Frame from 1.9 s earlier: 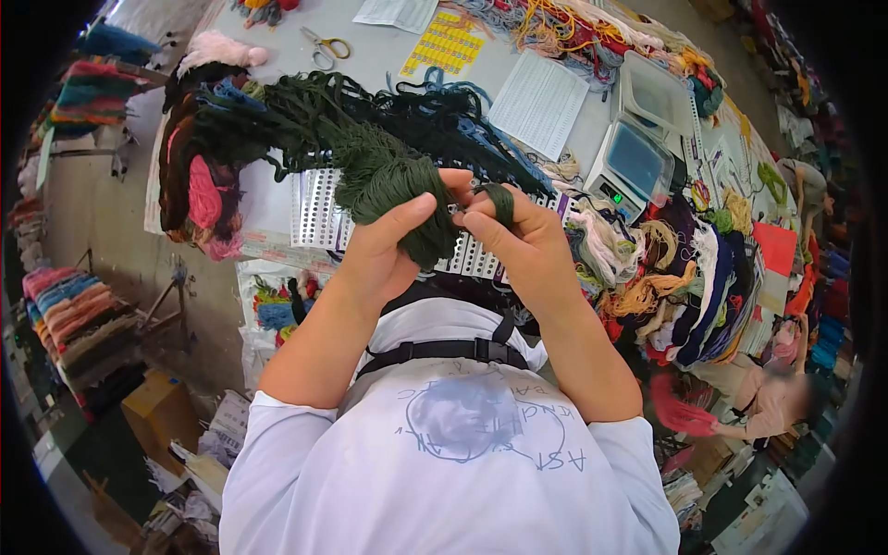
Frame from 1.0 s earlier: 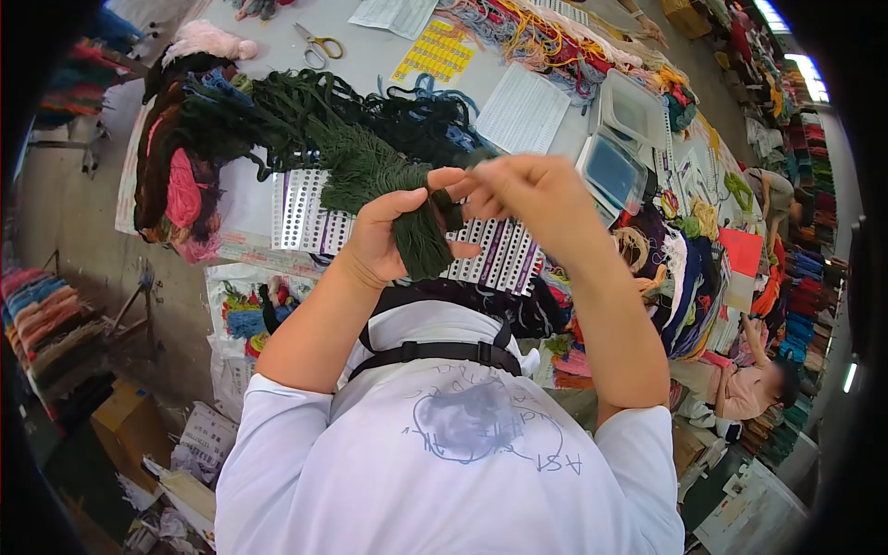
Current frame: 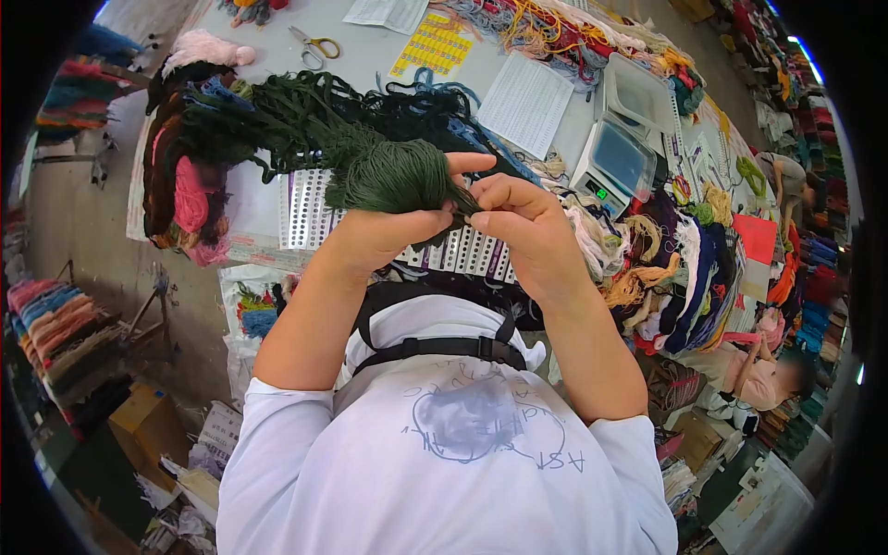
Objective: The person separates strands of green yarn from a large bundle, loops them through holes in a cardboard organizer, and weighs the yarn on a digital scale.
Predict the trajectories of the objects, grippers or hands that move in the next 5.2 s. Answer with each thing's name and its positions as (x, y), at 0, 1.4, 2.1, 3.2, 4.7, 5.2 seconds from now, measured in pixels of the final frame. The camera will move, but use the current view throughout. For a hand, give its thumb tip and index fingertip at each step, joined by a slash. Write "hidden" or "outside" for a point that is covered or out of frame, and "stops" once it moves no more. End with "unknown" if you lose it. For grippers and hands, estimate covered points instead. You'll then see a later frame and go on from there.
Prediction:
large dark green yarn bundle: (395, 178) (260, 122) (450, 150) (491, 151) (365, 180) (329, 190)
small bunch of green yarn strands: (465, 204) (680, 292) (705, 159) (618, 155) (447, 178) (449, 177)
left hand: (447, 221)/(477, 156) (130, 79)/(147, 50) (386, 117)/(392, 141) (459, 120)/(465, 135) (387, 163)/(436, 150) (353, 191)/(380, 181)
right hand: (478, 217)/(479, 215) (773, 309)/(770, 304) (781, 180)/(778, 169) (623, 199)/(623, 198) (425, 192)/(430, 190) (508, 151)/(469, 171)

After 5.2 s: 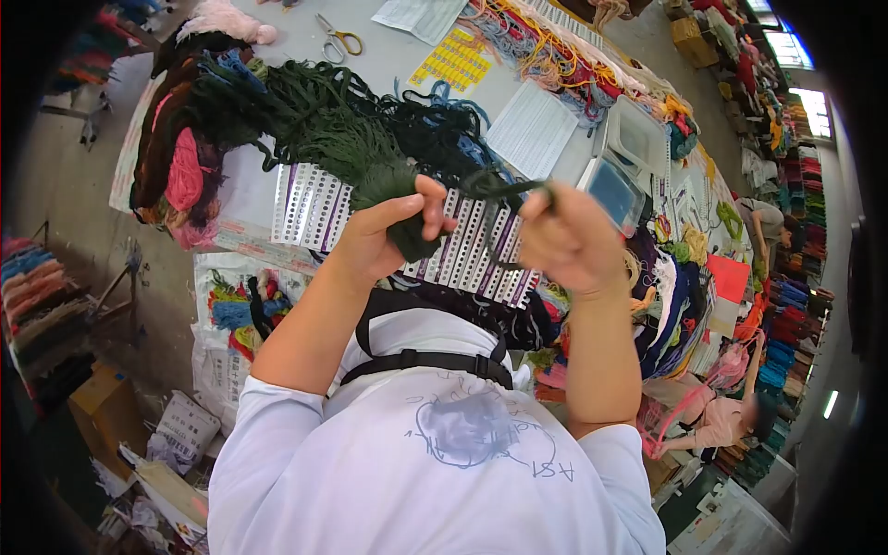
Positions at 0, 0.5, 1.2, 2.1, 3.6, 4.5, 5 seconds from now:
large dark green yarn bundle: (382, 191) (378, 207) (410, 206) (429, 182) (375, 103) (512, 165) (512, 163)
small bunch of green yarn strands: (502, 201) (502, 155) (455, 199) hidden hidden hidden hidden
small bunch of green yarn strands: hidden hidden hidden (491, 207) (717, 264) (610, 192) (610, 192)
left hand: (406, 197)/(435, 192) (374, 187)/(416, 173) (397, 182)/(457, 167) (477, 228)/(509, 176) outside (491, 104)/(503, 118) (501, 108)/(506, 123)
right hand: (570, 191)/(534, 202) (547, 109)/(520, 112) (489, 216)/(498, 190) (513, 222)/(512, 220) (789, 282)/(787, 277) (608, 242)/(602, 239) (608, 238)/(603, 236)

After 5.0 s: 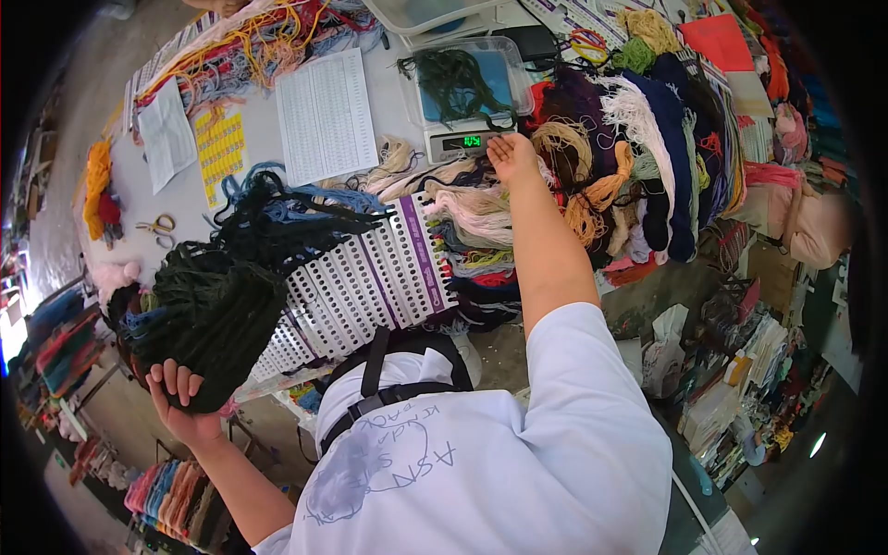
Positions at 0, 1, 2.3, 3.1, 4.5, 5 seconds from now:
large dark green yarn bundle: (215, 333) (204, 411) (180, 470) (201, 369) (178, 393) (148, 418)
small bunch of green yarn strands: (455, 83) (295, 303) (285, 307) (579, 92) (442, 50) (443, 85)
left hand: (150, 375)/(159, 383) (220, 415)/(221, 371) (194, 486)/(192, 469) (147, 426)/(141, 427) (119, 479)/(117, 475) (92, 511)/(88, 507)
right hand: (506, 135)/(500, 136) (257, 412)/(254, 403) (222, 460)/(200, 427) unknown

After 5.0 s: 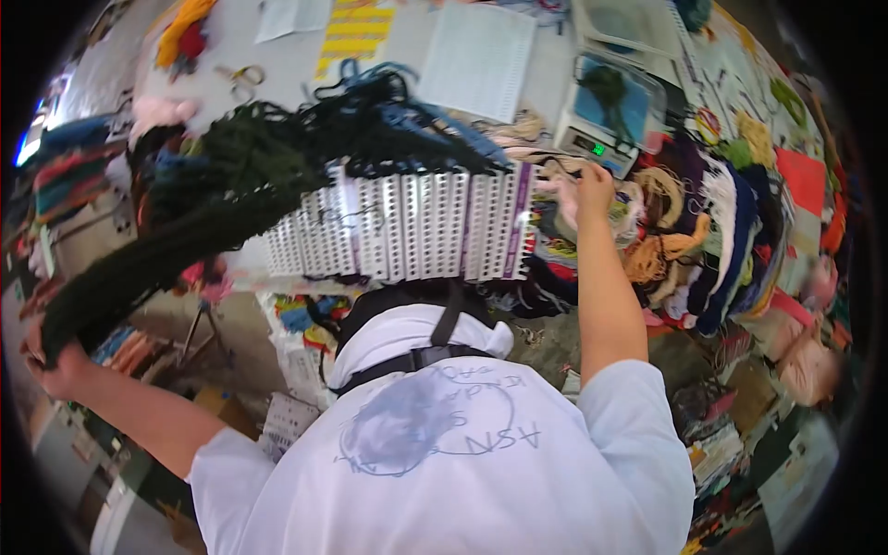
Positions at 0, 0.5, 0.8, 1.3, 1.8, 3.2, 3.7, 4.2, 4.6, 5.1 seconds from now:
large dark green yarn bundle: (146, 264) (102, 316) (126, 333) (136, 354) (134, 319) (327, 291) (242, 336) (238, 309) stops
small bunch of green yarn strands: (606, 94) (606, 94) (606, 94) (606, 94) (606, 94) (404, 201) (423, 187) hidden hidden hidden
thin scrap of green thread: (347, 216) (347, 216) (341, 223) (367, 252) hidden hidden hidden hidden hidden hidden
right hand: (580, 164)/(579, 164) (357, 216)/(356, 208) (322, 265)/(322, 262) (325, 256)/(323, 249) (535, 425)/(541, 422) (616, 148)/(597, 143) (323, 332)/(319, 311) (298, 328)/(302, 313) (309, 326)/(313, 321) (296, 334)/(309, 322)

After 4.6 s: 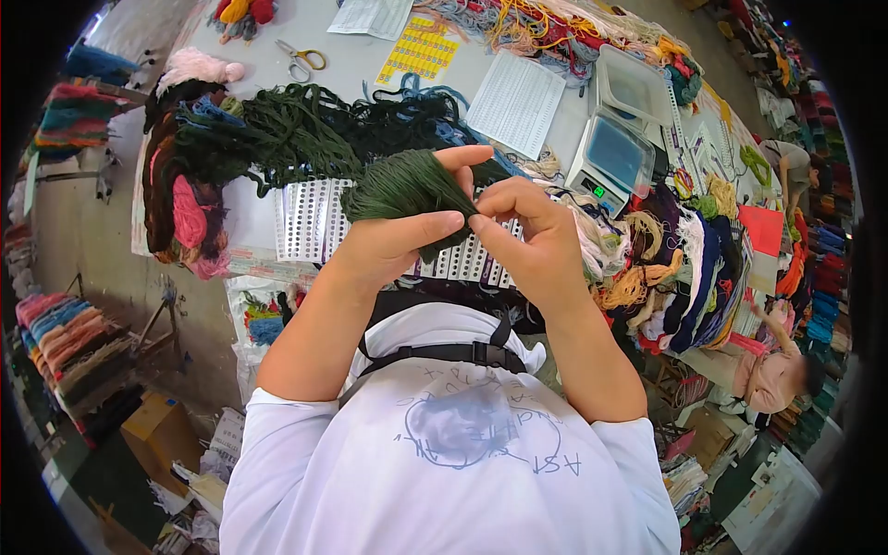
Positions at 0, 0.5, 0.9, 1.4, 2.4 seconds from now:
large dark green yarn bundle: (407, 187) (412, 187) (430, 180) (454, 187) (477, 192)
small bunch of green yarn strands: (468, 208) (493, 201) (517, 182) (562, 157) (537, 176)
left hand: (456, 221)/(482, 154) (453, 224)/(487, 154) (477, 215)/(509, 155) (405, 157)/(428, 190) (486, 159)/(522, 142)
right hand: (481, 223)/(485, 219) (488, 216)/(491, 215) (530, 206)/(526, 211) (658, 174)/(634, 159) (519, 198)/(507, 186)

